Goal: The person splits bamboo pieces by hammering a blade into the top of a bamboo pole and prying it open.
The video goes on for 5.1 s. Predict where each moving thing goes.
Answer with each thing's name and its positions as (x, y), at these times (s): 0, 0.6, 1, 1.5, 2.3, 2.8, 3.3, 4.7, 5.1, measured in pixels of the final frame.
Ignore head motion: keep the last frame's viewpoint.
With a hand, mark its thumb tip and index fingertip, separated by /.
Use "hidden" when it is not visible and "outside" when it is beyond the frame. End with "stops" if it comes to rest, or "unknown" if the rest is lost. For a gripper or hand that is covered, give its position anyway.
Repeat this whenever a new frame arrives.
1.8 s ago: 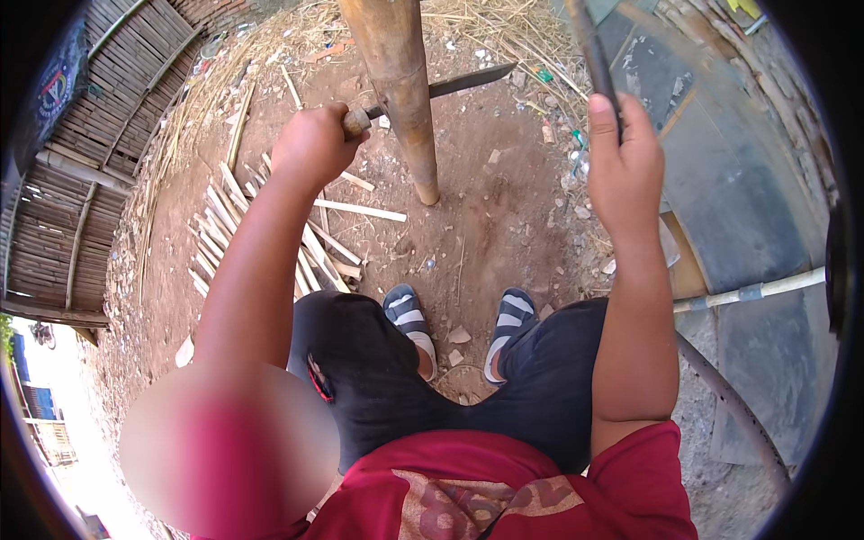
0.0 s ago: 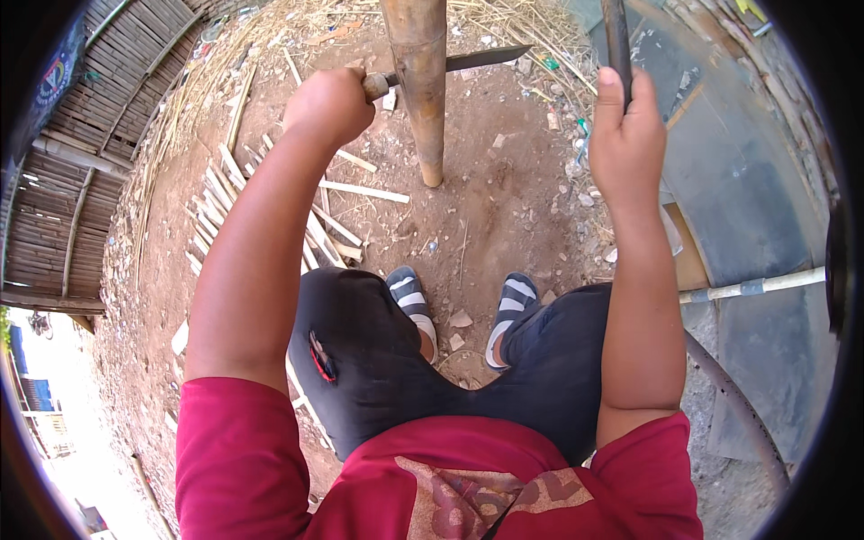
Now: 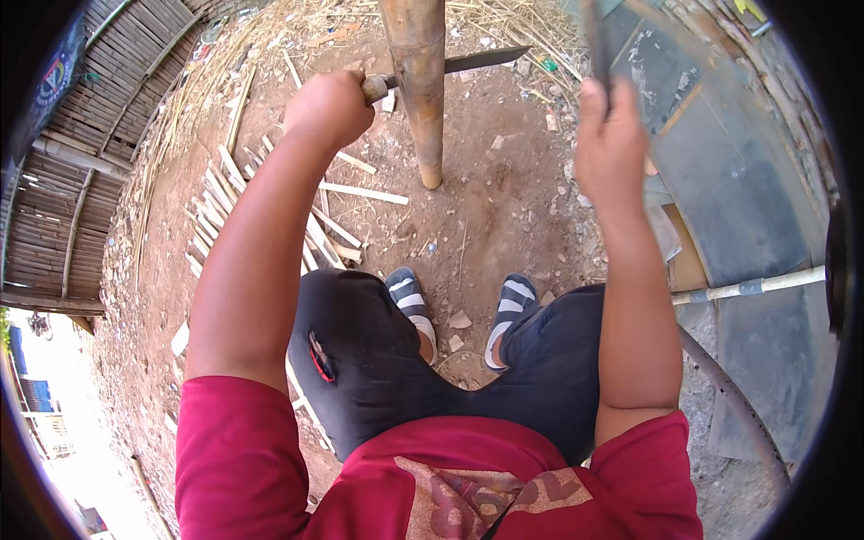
bamboo pole: (419, 70) (422, 70) (420, 75) (410, 75) (410, 72) (402, 76) (401, 75) (410, 77) (416, 74)
machete with wooden handle: (445, 65) (447, 63) (445, 65) (435, 67) (436, 69) (428, 72) (428, 69) (438, 73) (440, 69)
hammer: (597, 43) (614, 40) (580, 60) (568, 70) (569, 57) (544, 65) (555, 69) (531, 78) (573, 58)
right hand: (584, 82)/(588, 97) (587, 80)/(593, 93) (555, 102)/(563, 119) (564, 107)/(572, 123) (559, 98)/(567, 115) (546, 102)/(552, 119) (547, 105)/(551, 119) (537, 112)/(549, 127) (549, 103)/(559, 114)

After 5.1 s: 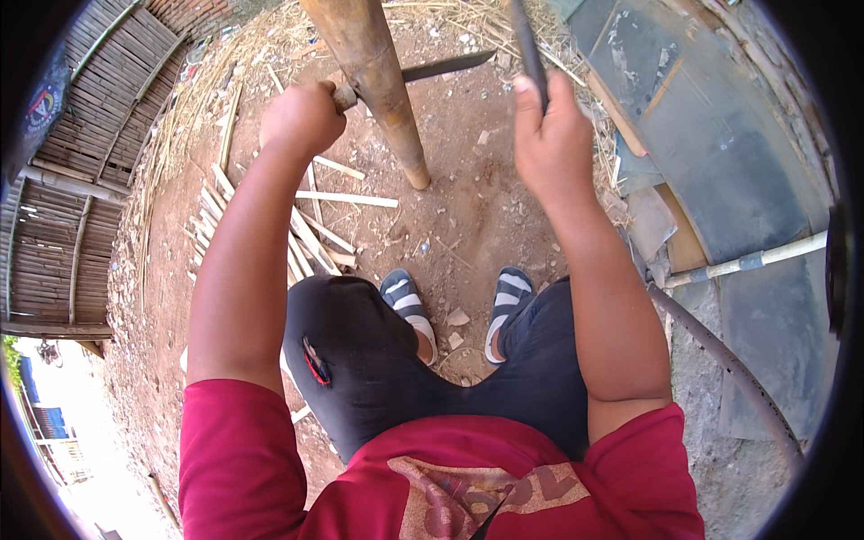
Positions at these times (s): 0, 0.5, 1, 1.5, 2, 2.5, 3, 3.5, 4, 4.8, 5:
bamboo pole: (382, 84) (408, 77) (376, 78) (423, 183) (438, 218) (427, 222) (423, 228) (416, 226) (436, 217) stops
machete with wooden handle: (405, 76) (438, 68) (368, 26) (387, 149) (396, 196) (399, 217) (390, 223) (390, 228) (380, 252) (384, 243) (365, 250)
hammer: (528, 47) (502, 84) (576, 61) (567, 72) (504, 110) (490, 115) (479, 117) (478, 123) (487, 128) (512, 126) (499, 123)
left hand: (330, 112)/(329, 104) (376, 118)/(366, 106) (351, 97)/(333, 102) (414, 192)/(413, 201) (413, 237)/(411, 239) (401, 255)/(400, 257) (409, 260)/(410, 262) (407, 272)/(403, 271) (394, 268)/(389, 269) (396, 260)/(390, 260) (370, 266)/(364, 265)
right hand: (507, 96)/(521, 105) (510, 119)/(523, 127) (565, 100)/(562, 115) (563, 121)/(552, 137) (509, 160)/(510, 172) (493, 150)/(489, 169) (483, 151)/(480, 174) (481, 146)/(474, 170) (493, 147)/(487, 176) (514, 146)/(504, 171) (505, 143)/(494, 168)

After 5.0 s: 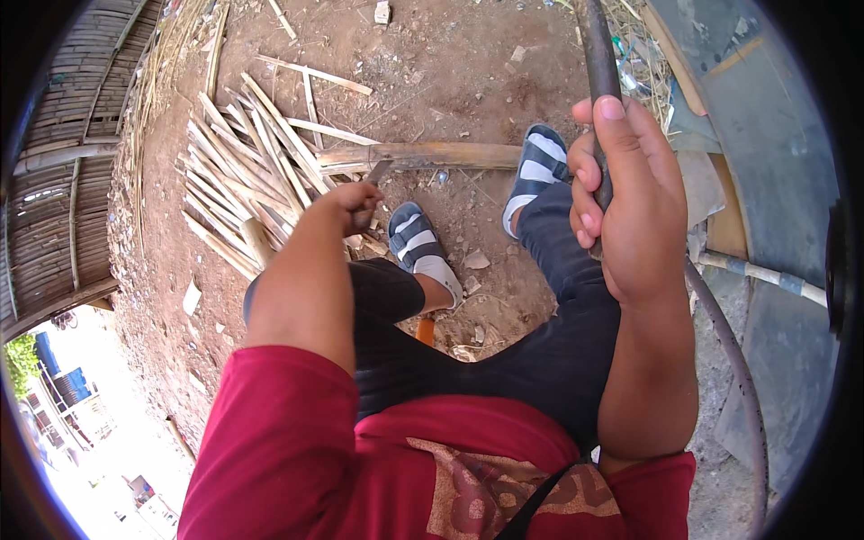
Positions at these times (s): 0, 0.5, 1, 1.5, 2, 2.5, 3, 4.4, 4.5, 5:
machete with wooden handle: (375, 175) (399, 172) (405, 173) (399, 174) (379, 173) (384, 165) (402, 164) (355, 177) (377, 172) (379, 162)
hammer: (599, 54) (599, 49) (619, 51) (636, 63) (640, 72) (635, 72) (633, 66) (529, 69) (496, 73) (448, 97)
left hand: (381, 195)/(374, 193) (423, 189)/(416, 191) (426, 195)/(420, 195) (421, 188)/(416, 193) (382, 190)/(377, 191) (385, 182)/(382, 185) (423, 190)/(423, 187) (342, 208)/(334, 217) (377, 204)/(370, 211) (382, 168)/(388, 186)
right hand: (610, 90)/(577, 117) (605, 94)/(573, 120) (627, 89)/(587, 110) (640, 97)/(594, 118) (639, 112)/(598, 130) (635, 110)/(596, 135) (635, 105)/(594, 125) (536, 124)/(529, 148) (506, 106)/(512, 130) (394, 164)/(412, 192)

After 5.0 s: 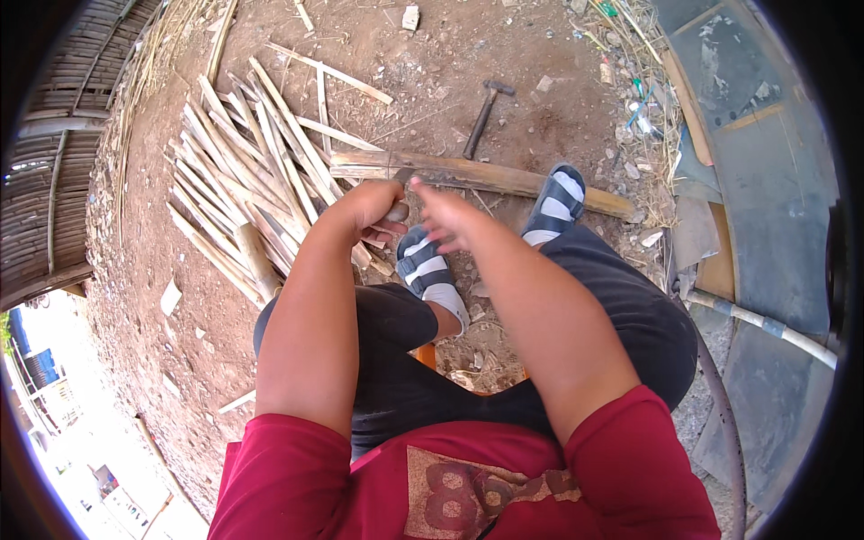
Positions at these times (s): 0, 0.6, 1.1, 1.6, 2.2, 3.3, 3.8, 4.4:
machete with wooden handle: (401, 181) (399, 183) (430, 193) (419, 188) (412, 201) (441, 213) (424, 215) (445, 233)
left hand: (404, 189)/(407, 208) (334, 112)/(333, 128) (306, 122)/(319, 129) (304, 103)/(317, 121) (248, 85)/(290, 90) (251, 87)/(304, 90) (243, 89)/(300, 91) (242, 87)/(302, 88)
right hand: (412, 183)/(424, 213) (381, 203)/(379, 222) (443, 230)/(457, 241) (410, 232)/(418, 240) (403, 242)/(414, 248) (448, 253)/(470, 264) (423, 266)/(450, 283) (455, 295)/(483, 288)

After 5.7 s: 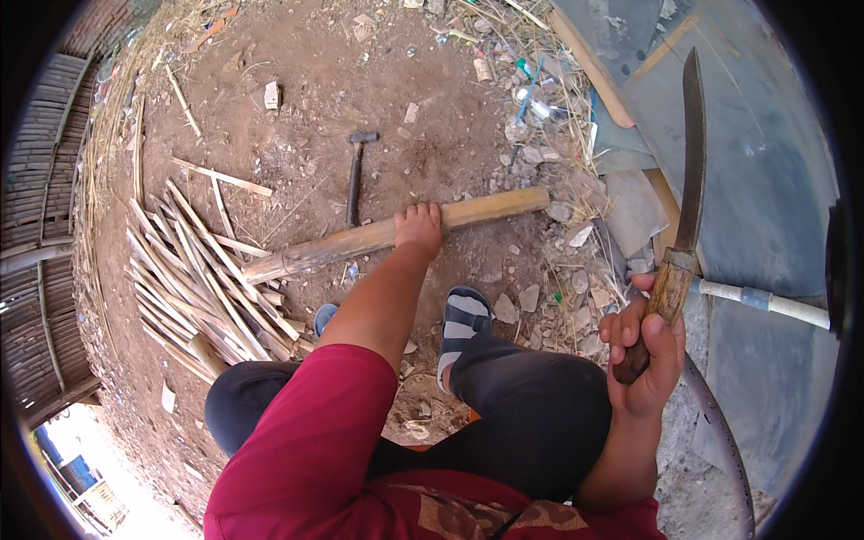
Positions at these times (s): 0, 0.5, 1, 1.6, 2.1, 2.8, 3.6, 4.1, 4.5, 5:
bamboo pole: (394, 232) (305, 122) (184, 260) (185, 281) hidden (457, 511) (465, 254) (480, 230) (203, 318) (136, 380)
machete with wooden handle: (687, 229) (755, 264) hidden hidden hidden (196, 414) (173, 317) (136, 346) hidden hidden
left hand: (431, 233)/(430, 209) (334, 148)/(272, 109) (239, 255)/(172, 271) (231, 259)/(159, 277) unknown
right hand: (655, 315)/(640, 276) (677, 371)/(692, 282) unknown

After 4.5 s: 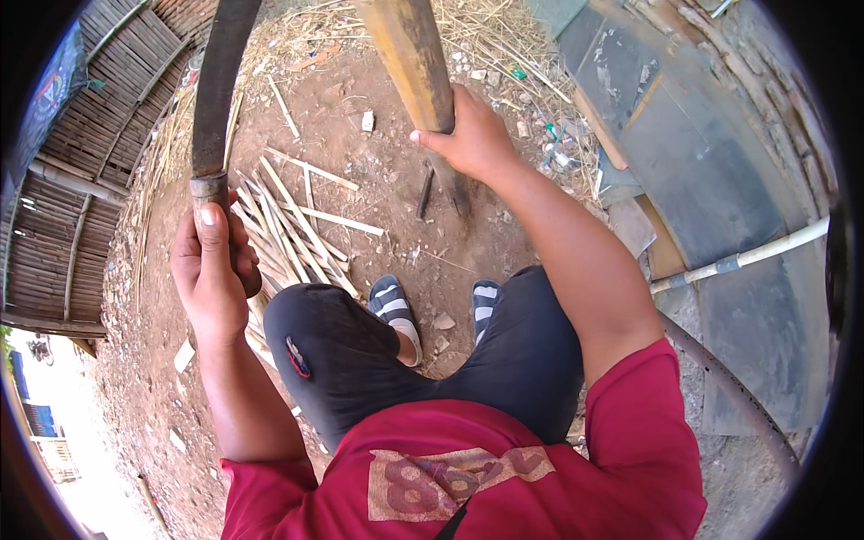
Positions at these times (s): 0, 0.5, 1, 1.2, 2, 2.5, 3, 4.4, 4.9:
bamboo pole: (432, 121) (355, 144) (314, 142) (312, 147) (297, 132) (290, 159) (289, 153) (233, 215) (228, 209)
machete with wooden handle: (208, 148) (149, 173) (166, 156) (170, 137) (99, 125) (86, 146) (75, 168) (167, 113) (172, 110)
left hand: (206, 202)/(230, 193) (150, 220)/(173, 202) (155, 218)/(171, 214) (156, 198)/(170, 193) (82, 206)/(89, 194) (165, 245)/(167, 239) (111, 215)/(114, 209) (149, 184)/(143, 204) (152, 179)/(144, 200)
right hand: (416, 136)/(443, 93) (348, 155)/(374, 113) (320, 171)/(340, 123) (317, 174)/(338, 129) (419, 230)/(422, 220) (416, 235)/(418, 229) (438, 221)/(446, 221) outside/(501, 8) outside

